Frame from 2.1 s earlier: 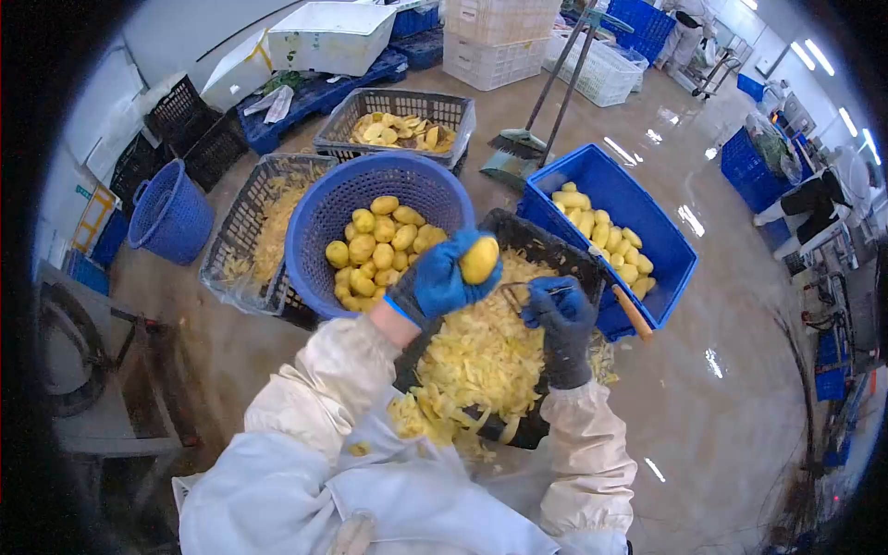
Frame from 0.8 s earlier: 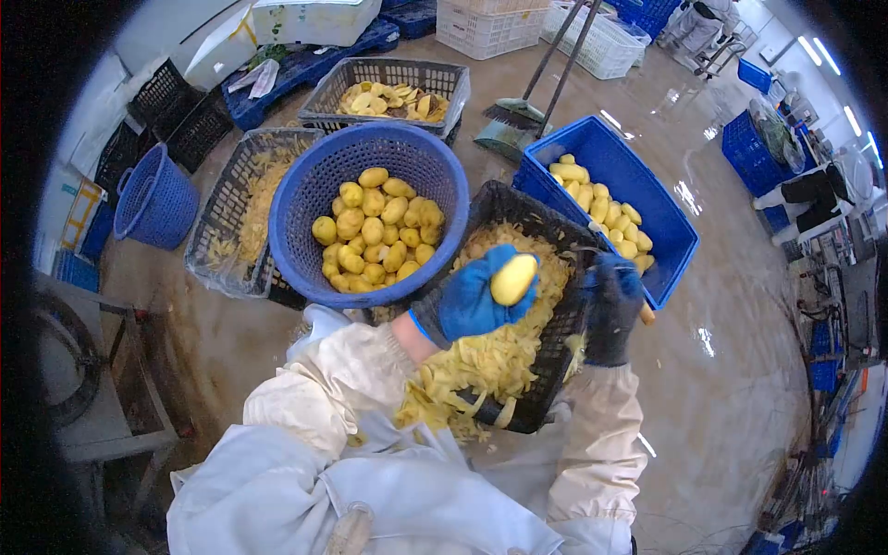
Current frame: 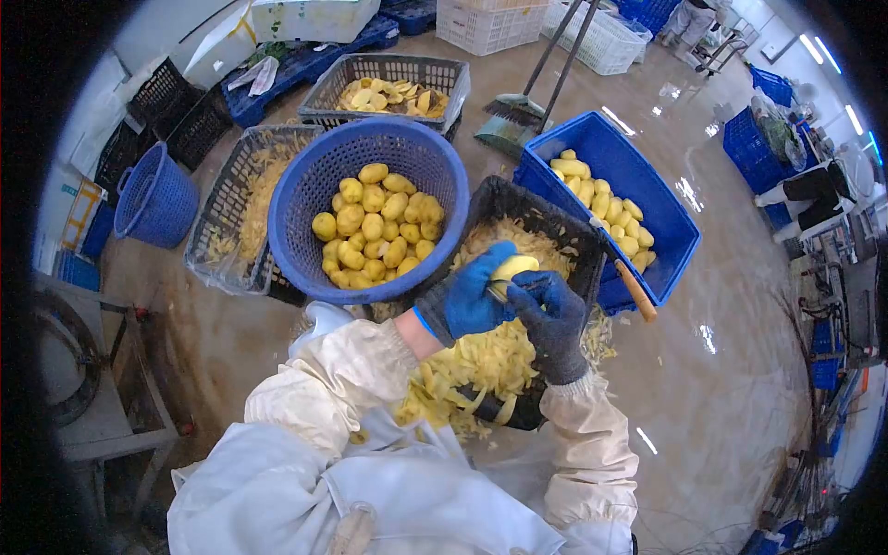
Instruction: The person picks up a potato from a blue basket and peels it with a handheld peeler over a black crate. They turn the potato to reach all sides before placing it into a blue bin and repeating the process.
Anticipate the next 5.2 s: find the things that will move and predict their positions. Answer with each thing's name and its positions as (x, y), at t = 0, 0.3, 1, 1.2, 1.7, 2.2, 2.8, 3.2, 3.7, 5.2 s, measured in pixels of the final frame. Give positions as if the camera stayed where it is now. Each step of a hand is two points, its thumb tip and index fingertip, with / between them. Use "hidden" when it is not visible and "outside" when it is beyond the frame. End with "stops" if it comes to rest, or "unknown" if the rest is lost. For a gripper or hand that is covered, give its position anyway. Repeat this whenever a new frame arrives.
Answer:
metal handheld peeler: (508, 289) (576, 257) (575, 257) (533, 270) (509, 287) (534, 269) (526, 271) (540, 265) (541, 268) (519, 273)
left hand: (503, 246)/(530, 259) (499, 239)/(532, 258) (516, 278)/(529, 256) (519, 279)/(531, 251) (502, 243)/(531, 261) (498, 242)/(519, 250) (497, 243)/(519, 251) (509, 247)/(536, 259) (506, 245)/(533, 262) (497, 237)/(526, 248)
right hand: (534, 283)/(538, 279) (580, 262)/(580, 260) (576, 263)/(574, 263) (562, 266)/(556, 269) (526, 286)/(527, 283) (547, 271)/(547, 270) (540, 273)/(544, 268) (549, 266)/(551, 263) (549, 269)/(553, 264) (559, 265)/(559, 267)

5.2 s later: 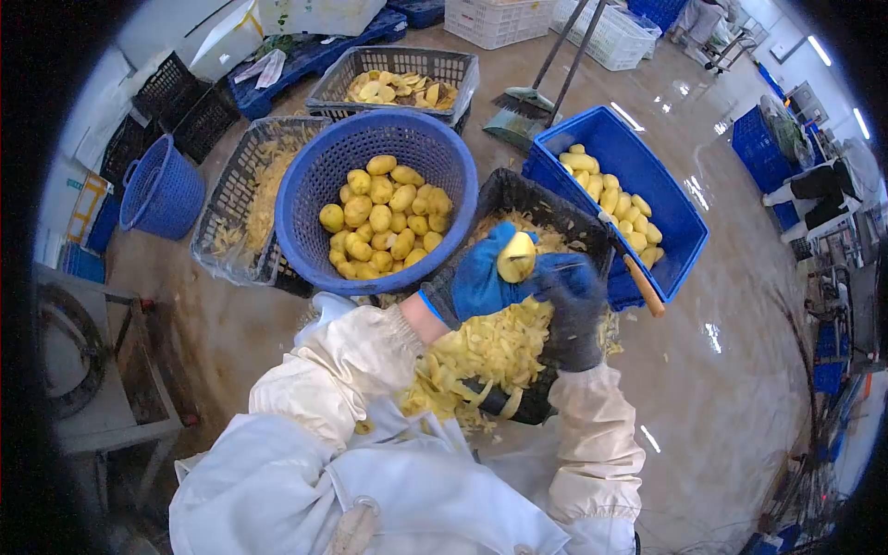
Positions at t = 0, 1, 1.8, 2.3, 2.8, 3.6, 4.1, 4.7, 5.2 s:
small yellow potato: (516, 258) (520, 262) (521, 260) (521, 269) (528, 277) hidden hidden hidden hidden
oblong yellow potato: hidden hidden hidden hidden hidden hidden hidden (437, 203) (546, 303)
metal handheld peeler: (529, 265) (591, 249) (582, 252) (532, 276) (600, 257) (580, 271) (548, 257) (563, 247) (563, 301)
left hand: (506, 228)/(536, 240) (509, 234)/(538, 247) (511, 227)/(542, 245) (513, 239)/(537, 249) (522, 257)/(545, 251) (392, 209)/(394, 202) (390, 212)/(389, 206) (424, 192)/(442, 186) (560, 282)/(574, 277)
right hand: (569, 258)/(568, 259) (599, 255)/(601, 252) (597, 256)/(595, 256) (575, 262)/(572, 260) (631, 262)/(619, 260) (589, 264)/(586, 265) (559, 251)/(558, 254) (574, 246)/(567, 248) (581, 287)/(576, 282)

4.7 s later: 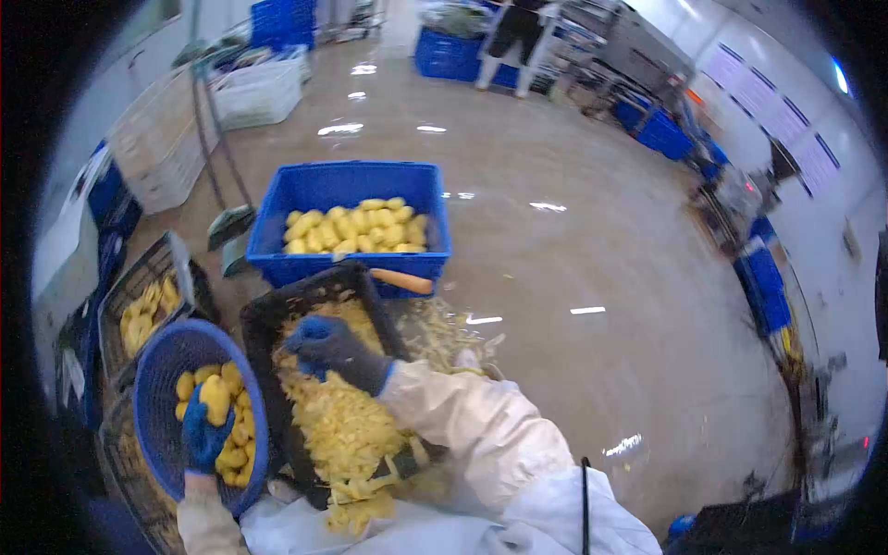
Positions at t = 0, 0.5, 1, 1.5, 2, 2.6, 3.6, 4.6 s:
oblong yellow potato: (215, 400) (306, 411) (291, 399) (276, 398) (297, 406) (273, 393) (272, 399) (290, 400)
metal handheld peeler: (287, 354) (308, 403) (301, 391) (291, 423) (292, 370) (313, 320) (290, 418) (309, 334)
left hand: (199, 405)/(208, 382) (292, 394)/(307, 371) (290, 389)/(285, 368) (261, 392)/(278, 374) (266, 386)/(290, 370) (242, 379)/(261, 373) (278, 400)/(273, 373) (261, 385)/(287, 372)
right hand: (291, 345)/(292, 349) (303, 384)/(303, 379) (300, 376)/(310, 377) (292, 403)/(295, 397) (300, 361)/(301, 360) (315, 339)/(318, 332) (295, 398)/(295, 392) (313, 335)/(316, 336)

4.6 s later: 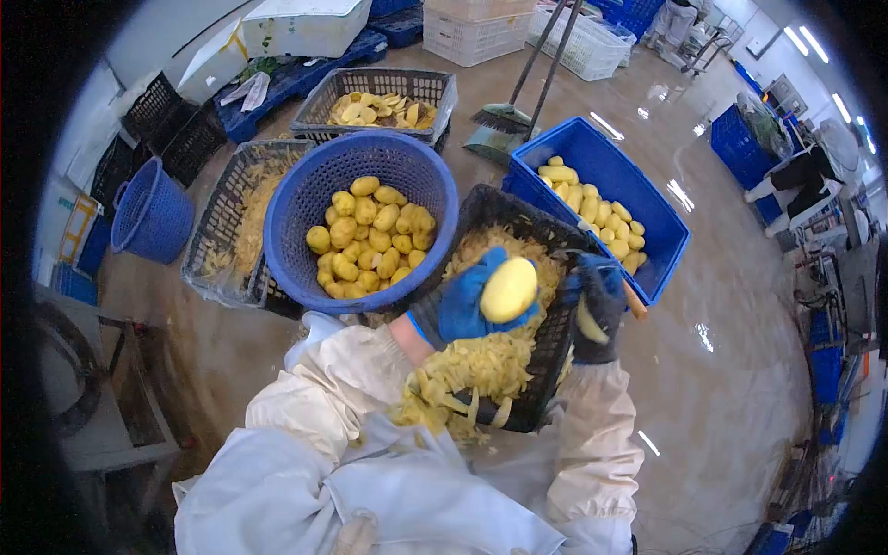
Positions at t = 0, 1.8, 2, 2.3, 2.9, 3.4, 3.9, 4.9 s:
oblong yellow potato: (509, 289) (517, 300) (518, 303) (516, 308) (505, 289) (500, 298) (504, 301) (508, 295)
metal handheld peeler: (573, 262) (533, 286) (562, 280) (544, 290) (523, 282) (513, 285) (547, 290) (530, 287)
left hand: (500, 255)/(529, 268) (520, 275)/(530, 247) (522, 277)/(531, 244) (520, 273)/(530, 254) (501, 250)/(530, 274) (505, 266)/(530, 281) (504, 268)/(532, 285) (502, 256)/(530, 281)
right hand: (577, 266)/(575, 269) (570, 274)/(565, 275) (578, 273)/(572, 276) (573, 275)/(568, 278) (563, 274)/(554, 274) (536, 286)/(540, 282) (560, 273)/(558, 275) (561, 275)/(560, 277)

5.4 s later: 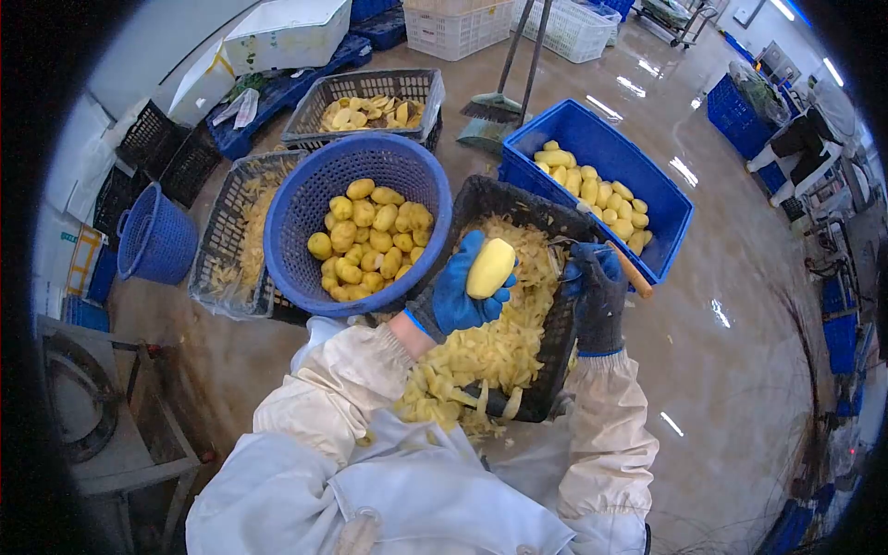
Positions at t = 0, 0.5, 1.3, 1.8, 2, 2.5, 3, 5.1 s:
oblong yellow potato: (490, 268) (575, 183) hidden hidden hidden hidden hidden hidden
large lumpy yellow potato: (415, 216) (415, 216) (415, 199) (415, 188) (444, 210) (483, 262) (493, 270) (507, 280)
metal handheld peeler: (565, 253) (566, 259) (547, 242) (536, 251) (491, 267) (562, 241) (489, 296) (568, 257)
left hand: (476, 236)/(513, 259) (477, 203)/(516, 199) (432, 217)/(434, 204) (400, 168)/(425, 173) (420, 176)/(456, 185) (473, 240)/(500, 234) (500, 276)/(510, 245) (503, 267)/(523, 248)
right hand: (583, 249)/(579, 252) (580, 256)/(580, 258) (563, 234)/(562, 241) (556, 240)/(551, 244) (504, 262)/(506, 259) (571, 247)/(567, 245) (518, 285)/(524, 282) (587, 258)/(587, 261)

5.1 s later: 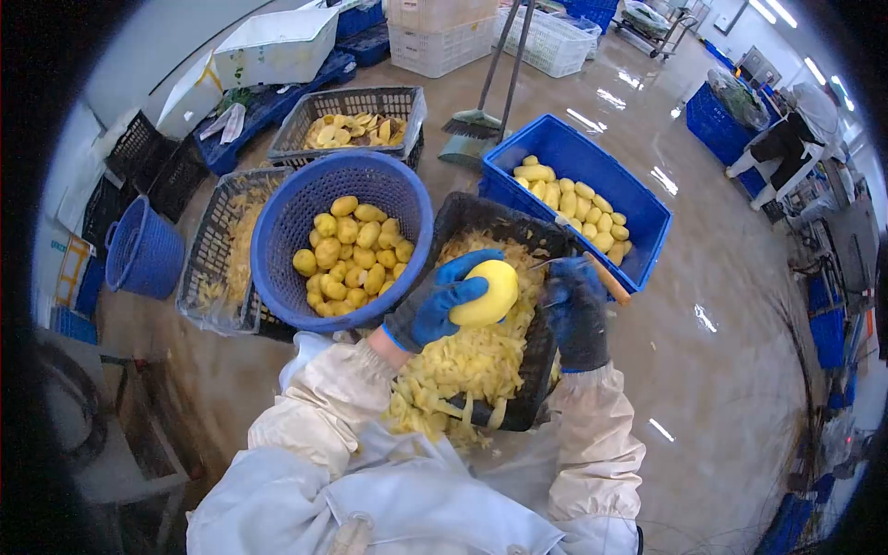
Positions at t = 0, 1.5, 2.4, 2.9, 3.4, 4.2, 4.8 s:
large lumpy yellow potato: (486, 293) (484, 303) (477, 309) (475, 305) (470, 287) (478, 307) (471, 285)
metal handheld peeler: (544, 269) (517, 284) (531, 273) (503, 284) (479, 300) (531, 277) (470, 305)
left hand: (481, 280)/(501, 261) (473, 275)/(508, 268) (477, 279)/(505, 287) (473, 272)/(500, 267) (459, 253)/(490, 267) (473, 269)/(505, 274) (452, 250)/(487, 257)
right hand: (562, 270)/(563, 272) (547, 274)/(544, 265) (540, 270)/(540, 271) (515, 304)/(514, 279) (490, 300)/(492, 296) (536, 274)/(534, 279) (486, 298)/(488, 298)

